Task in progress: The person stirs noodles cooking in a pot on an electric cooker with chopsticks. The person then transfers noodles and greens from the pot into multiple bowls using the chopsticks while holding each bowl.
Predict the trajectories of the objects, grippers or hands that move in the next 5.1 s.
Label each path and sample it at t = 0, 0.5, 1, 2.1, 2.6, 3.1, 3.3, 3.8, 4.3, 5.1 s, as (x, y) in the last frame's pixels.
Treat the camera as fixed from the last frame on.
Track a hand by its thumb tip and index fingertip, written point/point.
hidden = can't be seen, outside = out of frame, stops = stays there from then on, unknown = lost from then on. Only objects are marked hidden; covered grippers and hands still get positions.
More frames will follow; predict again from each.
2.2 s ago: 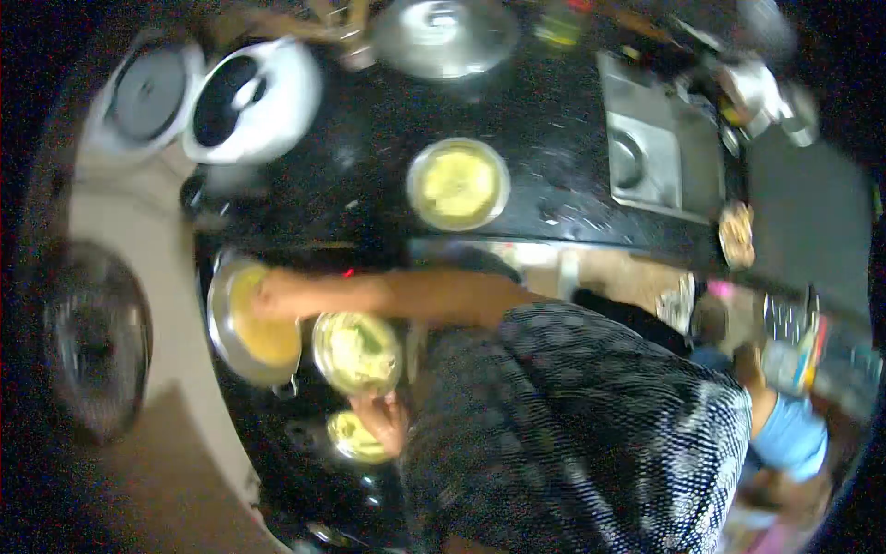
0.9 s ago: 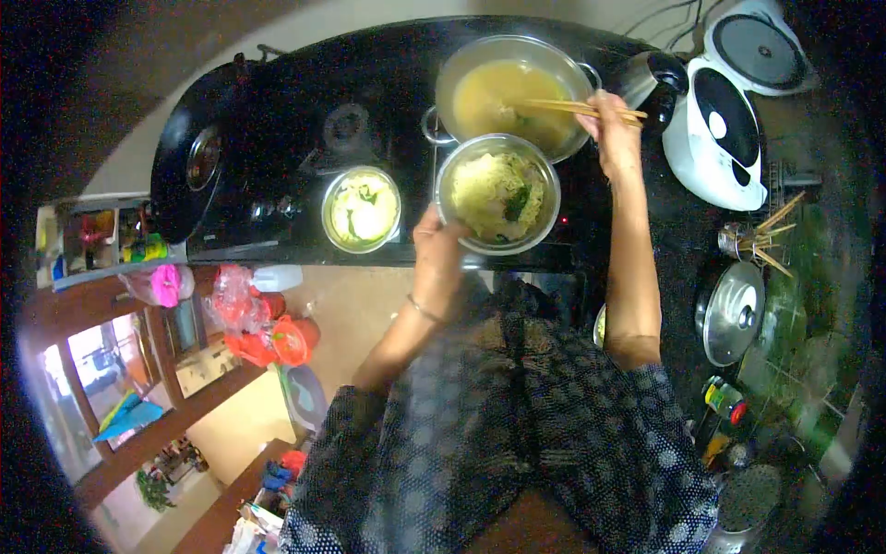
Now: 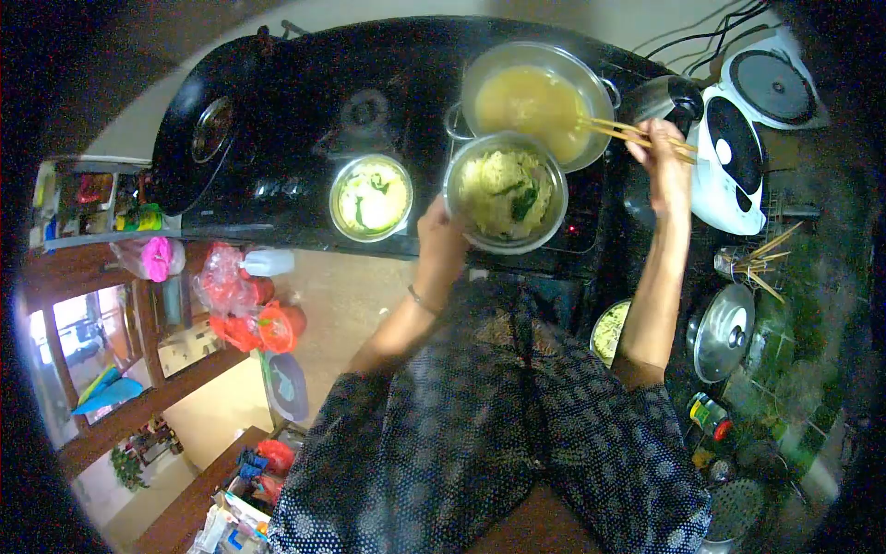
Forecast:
pair of long wooden chopsticks: (637, 136) (576, 120) (563, 112) (538, 107) (434, 145) (565, 150) (551, 132) (577, 126) (588, 113) (613, 130)
steel bowl of noodles and greens: (505, 193) (479, 217) (475, 213) (455, 175) (435, 229) (448, 223) (452, 223) (450, 220) (450, 202) (455, 204)
small clump of noodles: hidden hidden hidden hidden hidden hidden (498, 123) (501, 115) (505, 103) (518, 121)
left hand: (468, 213)/(468, 189) (450, 239)/(449, 214) (445, 236)/(444, 212) (429, 204)/(429, 177) (413, 246)/(410, 224) (422, 244)/(419, 220) (425, 246)/(424, 222) (423, 241)/(424, 221) (425, 233)/(423, 209) (425, 221)/(421, 200)
right hand: (656, 123)/(645, 124) (600, 108)/(594, 109) (583, 100)/(579, 100) (617, 105)/(599, 105) (459, 117)/(451, 128) (569, 127)/(563, 130) (572, 119)/(564, 124) (605, 115)/(595, 117) (632, 112)/(618, 112) (626, 114)/(617, 118)

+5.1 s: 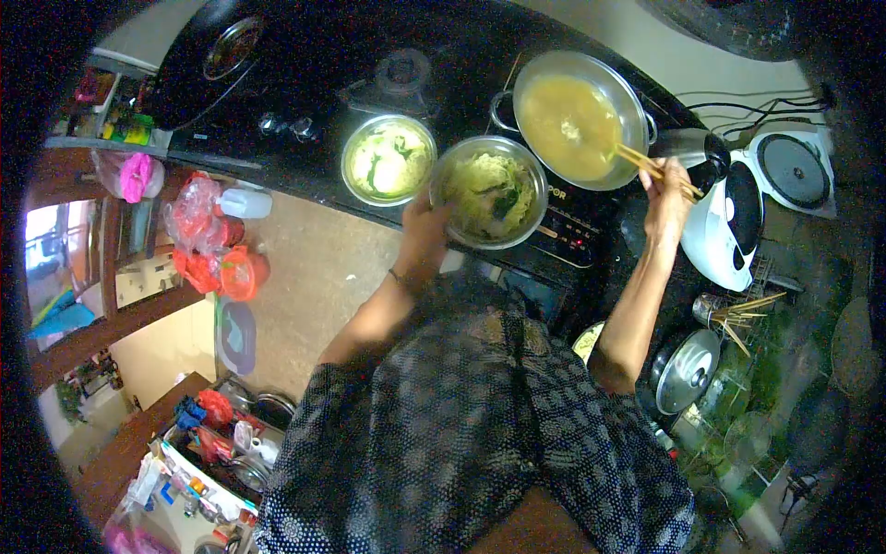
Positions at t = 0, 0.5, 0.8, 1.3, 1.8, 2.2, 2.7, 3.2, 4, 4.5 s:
pair of long wooden chopsticks: (656, 169) (626, 155) (645, 148) (610, 158) (622, 154) (647, 155) (634, 169) (612, 155) (665, 160) (652, 188)
steel bowl of noodles and greens: (489, 193) (484, 199) (485, 187) (489, 185) (489, 188) (498, 179) (505, 177) (491, 190) (503, 185) (505, 191)
small clump of noodles: (570, 130) (563, 132) (564, 106) (559, 111) (554, 116) (583, 99) (545, 124) hidden hidden hidden
left hand: (454, 202)/(453, 179) (449, 218)/(451, 187) (450, 205)/(454, 179) (454, 196)/(452, 174) (453, 197)/(454, 179) (465, 200)/(468, 179) (470, 195)/(478, 166) (460, 204)/(456, 177) (473, 205)/(473, 179) (472, 204)/(473, 179)
right hand: (673, 159)/(663, 159) (652, 149)/(640, 150) (684, 155)/(669, 152) (640, 151)/(629, 150) (658, 156)/(644, 157) (690, 170)/(674, 166) (690, 180)/(672, 177) (636, 145)/(627, 143) (716, 182)/(700, 178) (677, 180)/(665, 181)

